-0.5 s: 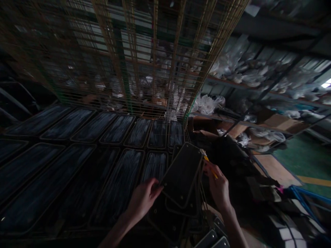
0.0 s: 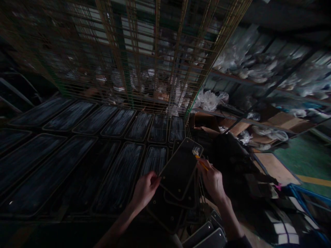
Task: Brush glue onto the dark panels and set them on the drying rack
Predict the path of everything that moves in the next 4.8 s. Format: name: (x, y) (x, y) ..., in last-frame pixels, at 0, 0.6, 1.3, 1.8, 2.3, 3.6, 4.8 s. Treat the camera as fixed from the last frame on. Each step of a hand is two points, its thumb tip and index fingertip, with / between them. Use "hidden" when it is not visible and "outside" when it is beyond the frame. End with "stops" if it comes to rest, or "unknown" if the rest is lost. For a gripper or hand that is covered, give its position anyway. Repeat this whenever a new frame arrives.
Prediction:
yellow-handled glue brush: (202, 161) (192, 196) (194, 150) (189, 158) (186, 190) (198, 176) (202, 158)
left hand: (160, 177)/(157, 182) (159, 178)/(157, 182) (160, 179)/(160, 182) (159, 180)/(158, 181) (159, 179)/(159, 183) (162, 182)/(160, 183) (165, 181)/(162, 182)
right hand: (201, 165)/(198, 160) (198, 197)/(191, 194) (194, 152)/(191, 149) (192, 163)/(188, 161) (192, 190)/(188, 188) (201, 183)/(197, 178) (209, 158)/(206, 159)

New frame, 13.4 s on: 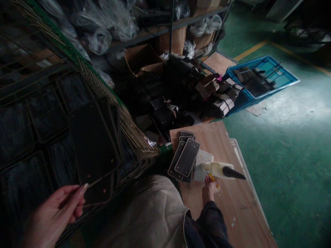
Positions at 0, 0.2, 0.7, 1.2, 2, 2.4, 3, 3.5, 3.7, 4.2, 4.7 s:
yellow-handled glue brush: (211, 177) (212, 180) (199, 160) (174, 119) (61, 109) (68, 140) (69, 177) (34, 110) (39, 121) (37, 124) (73, 181)
dark rounded rectangular panel: hidden hidden (93, 143) (72, 152) (68, 162) (66, 162) (57, 161) (59, 165) (55, 169) (58, 166) (64, 159)

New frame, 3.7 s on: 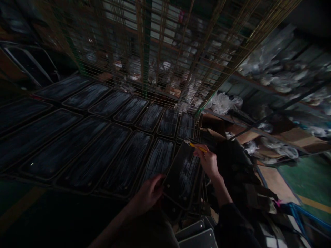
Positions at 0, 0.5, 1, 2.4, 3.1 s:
yellow-handled glue brush: (195, 147) (196, 149) (192, 197) (200, 169) (197, 187)
right hand: (198, 149)/(195, 147) (199, 152)/(196, 150) (200, 200)/(194, 197) (203, 174)/(199, 169) (204, 194)/(199, 188)

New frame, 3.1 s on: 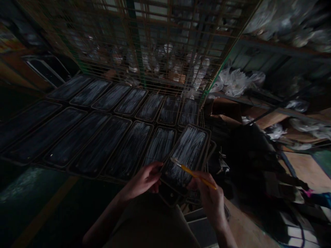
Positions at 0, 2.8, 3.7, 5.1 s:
yellow-handled glue brush: (192, 174) (223, 174) (215, 143) (201, 191)
dark rounded rectangular panel: (186, 158) (149, 105) stops
dark rounded rectangular panel: hidden (191, 156) (191, 158) (182, 161)
left hand: (163, 174)/(163, 165) (144, 123)/(144, 122) (176, 169)/(170, 170) (165, 174)/(165, 166)
right hand: (199, 181)/(195, 175) (223, 183)/(223, 175) (216, 146)/(212, 142) (210, 192)/(202, 188)

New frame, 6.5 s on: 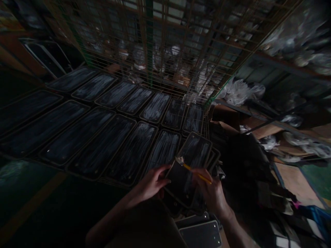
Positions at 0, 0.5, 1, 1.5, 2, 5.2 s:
yellow-handled glue brush: (193, 171) (200, 185) (218, 148) (218, 156) (197, 186) outside
dark rounded rectangular panel: (188, 169) (189, 169) (189, 170) (189, 170) (189, 169) (185, 115)
left hand: (170, 181)/(171, 167) (169, 183)/(172, 169) (170, 183)/(173, 168) (170, 184)/(172, 169) (171, 183)/(171, 169) (169, 126)/(169, 122)
right hand: (198, 176)/(193, 171) (211, 186)/(205, 182) (219, 151)/(216, 147) (223, 160)/(218, 156) (202, 194)/(197, 187) outside

